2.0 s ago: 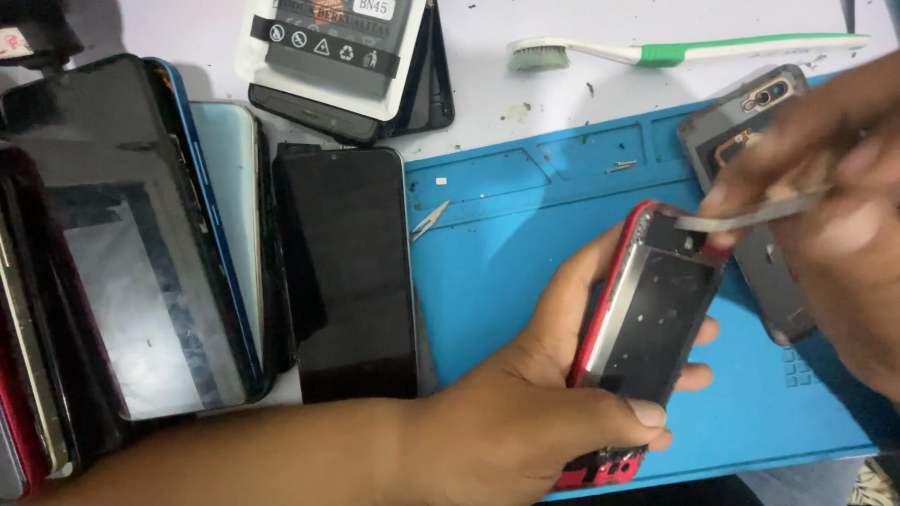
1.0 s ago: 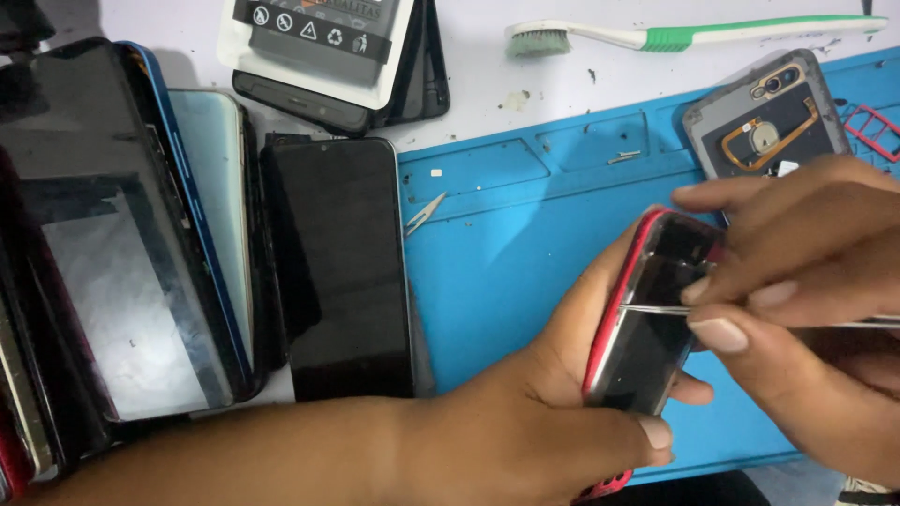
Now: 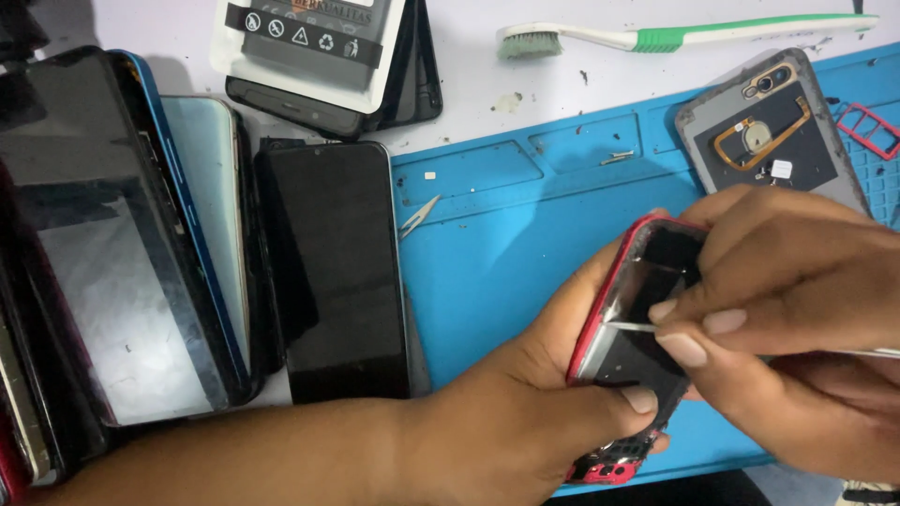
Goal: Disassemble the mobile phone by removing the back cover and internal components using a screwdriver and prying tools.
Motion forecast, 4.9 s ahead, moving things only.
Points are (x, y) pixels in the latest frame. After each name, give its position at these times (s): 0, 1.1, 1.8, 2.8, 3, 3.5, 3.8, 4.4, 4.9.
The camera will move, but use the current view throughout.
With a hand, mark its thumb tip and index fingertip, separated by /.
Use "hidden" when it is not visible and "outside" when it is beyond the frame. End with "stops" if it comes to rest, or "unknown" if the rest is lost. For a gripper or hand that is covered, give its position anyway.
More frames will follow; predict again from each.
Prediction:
curved metal tweezers: (766, 346) (787, 309) (786, 318) (790, 289) (783, 317) (796, 262) (791, 276) (801, 246) (802, 257)
right hand: (673, 338)/(701, 340) (683, 283)/(735, 296) (664, 307)/(693, 319) (677, 277)/(725, 292) (663, 333)/(689, 321) (675, 279)/(693, 312) (666, 283)/(695, 305) (684, 246)/(736, 234) (684, 252)/(711, 244)

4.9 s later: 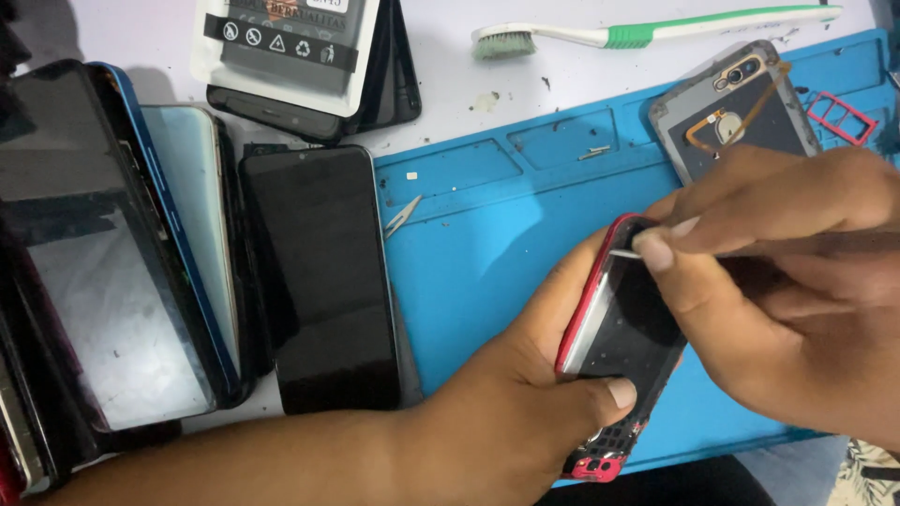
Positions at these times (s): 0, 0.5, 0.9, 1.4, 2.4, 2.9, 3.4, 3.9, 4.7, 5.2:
red phone frame: (623, 344) (610, 341) (615, 338) (612, 343) (587, 347) (566, 357) (579, 327) (574, 352) (570, 347) (576, 341)
curved metal tweezers: (766, 245) (746, 286) (754, 280) (742, 304) (716, 326) (684, 336) (669, 344) (672, 350) (690, 345) (672, 328)
left hand: (638, 388)/(648, 221) (622, 385)/(636, 225) (629, 378)/(639, 214) (630, 388)/(639, 224) (605, 356)/(586, 200) (582, 366)/(584, 203) (595, 343)/(625, 232) (603, 373)/(614, 232) (600, 354)/(624, 258) (612, 345)/(627, 264)
right hand: (656, 244)/(681, 235) (646, 298)/(664, 285) (644, 270)/(666, 274) (641, 320)/(665, 305) (689, 346)/(698, 323) (667, 351)/(688, 347) (639, 355)/(685, 372) (652, 360)/(691, 364) (652, 353)/(676, 356) (643, 338)/(684, 347)

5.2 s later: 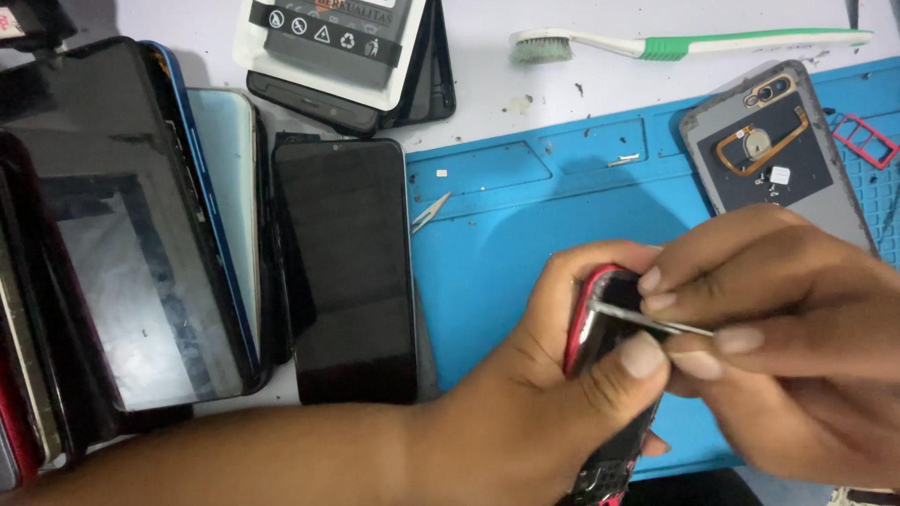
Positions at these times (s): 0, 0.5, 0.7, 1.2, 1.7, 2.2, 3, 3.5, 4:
red phone frame: (607, 343) (602, 341) (603, 338) (599, 334) (594, 343) (621, 386) (615, 388) (621, 390) (628, 388)
curved metal tweezers: (706, 335) (694, 348) (694, 341) (686, 344) (720, 351) (747, 356) (717, 378) (724, 384) (741, 369)
left hand: (651, 348)/(659, 269) (646, 346)/(655, 274) (651, 340)/(658, 278) (642, 334)/(652, 274) (643, 346)/(653, 276) (654, 459)/(662, 261) (640, 447)/(657, 262) (616, 425)/(666, 274) (631, 430)/(679, 283)
right hand: (674, 344)/(721, 353) (665, 360)/(683, 363) (674, 362)/(698, 352) (661, 345)/(681, 351) (676, 349)/(703, 344) (732, 379)/(775, 363) (695, 387)/(731, 389) (698, 398)/(745, 408) (710, 377)/(750, 383)

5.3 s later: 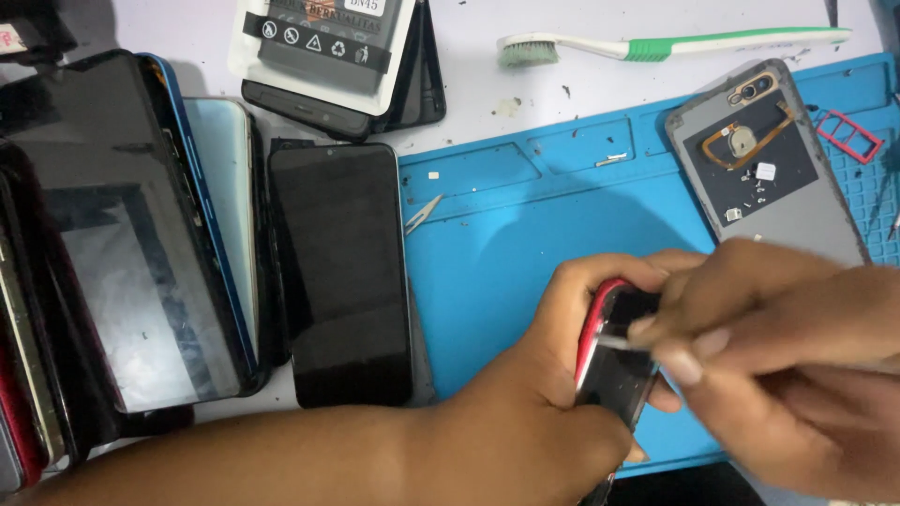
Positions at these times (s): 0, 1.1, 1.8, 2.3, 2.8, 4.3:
red phone frame: (616, 385) (633, 411) (625, 406) (623, 405) (623, 405) (628, 423)
curved metal tweezers: (745, 363) (723, 337) (709, 332) (687, 335) (702, 331) (760, 351)
left hand: (623, 436)/(661, 281) (637, 353)/(667, 283) (627, 337)/(658, 293) (626, 327)/(651, 304) (634, 342)/(654, 284) (650, 351)/(656, 304)
right hand: (688, 348)/(708, 347) (705, 360)/(736, 342) (693, 347)/(720, 339) (659, 358)/(684, 352) (691, 351)/(725, 345) (680, 333)/(717, 338)

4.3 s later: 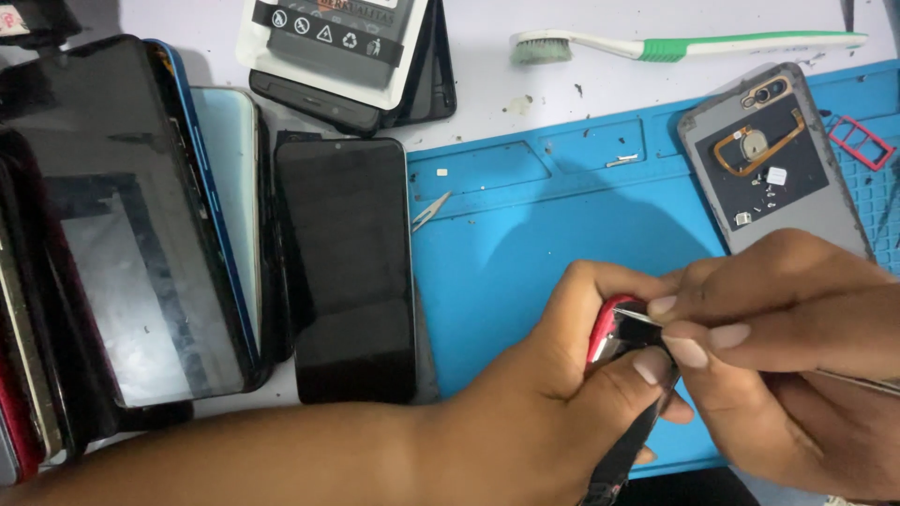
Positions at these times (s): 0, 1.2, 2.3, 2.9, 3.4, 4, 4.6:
red phone frame: (637, 429) (640, 426) (623, 386) (642, 379) (627, 358) (617, 361) (612, 369)
curved metal tweezers: (773, 360) (775, 350) (785, 225) (731, 191) (767, 233) (763, 259) (757, 278)
left hand: (662, 357)/(667, 310) (659, 355)/(661, 313) (623, 319)/(651, 251) (614, 304)/(627, 229) (565, 308)/(614, 249) (558, 287)/(611, 256) (555, 284)/(607, 282)
right hand: (691, 340)/(730, 346) (674, 342)/(679, 339) (829, 229)/(808, 192) (690, 237)/(673, 220) (690, 249)/(681, 269) (680, 259)/(672, 264) (670, 269)/(634, 254)

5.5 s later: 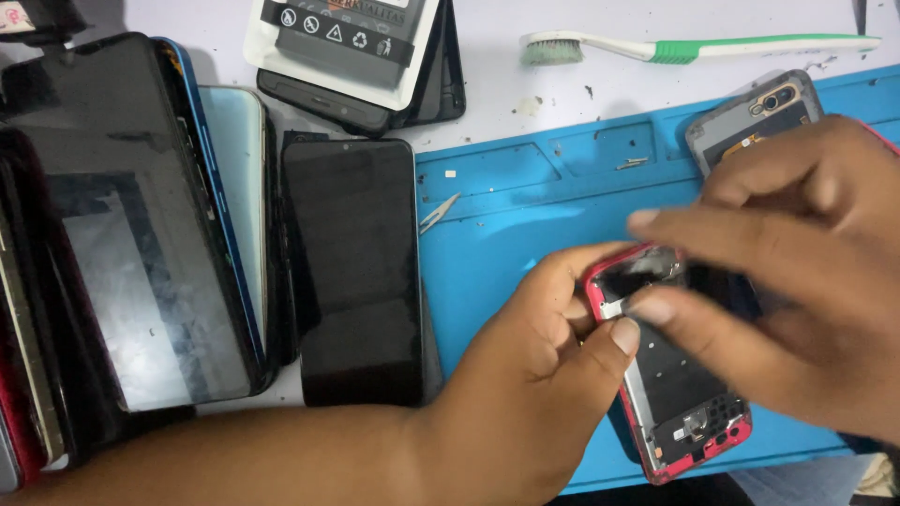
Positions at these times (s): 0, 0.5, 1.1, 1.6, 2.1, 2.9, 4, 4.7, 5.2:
red phone frame: (668, 371) (674, 369) (664, 340) (648, 348) (646, 283) (664, 351) (664, 349) (666, 377) (654, 295)
curved metal tweezers: (699, 258) (664, 247) (831, 231) (752, 352) (664, 409) (819, 191) (834, 215) (750, 348) (653, 367)
left hand: (631, 324)/(645, 255) (631, 328)/(642, 272) (644, 336)/(651, 269) (666, 327)/(681, 272) (667, 346)/(644, 335) (642, 333)/(653, 289) (644, 336)/(651, 278) (654, 344)/(660, 268) (663, 346)/(668, 285)
right hand: (647, 289)/(641, 212) (678, 220)/(666, 227) (861, 236)/(807, 167) (680, 357)/(728, 343) (634, 402)/(653, 419) (893, 157)/(779, 152) (857, 175)/(768, 203) (694, 353)/(712, 334) (642, 397)/(651, 359)

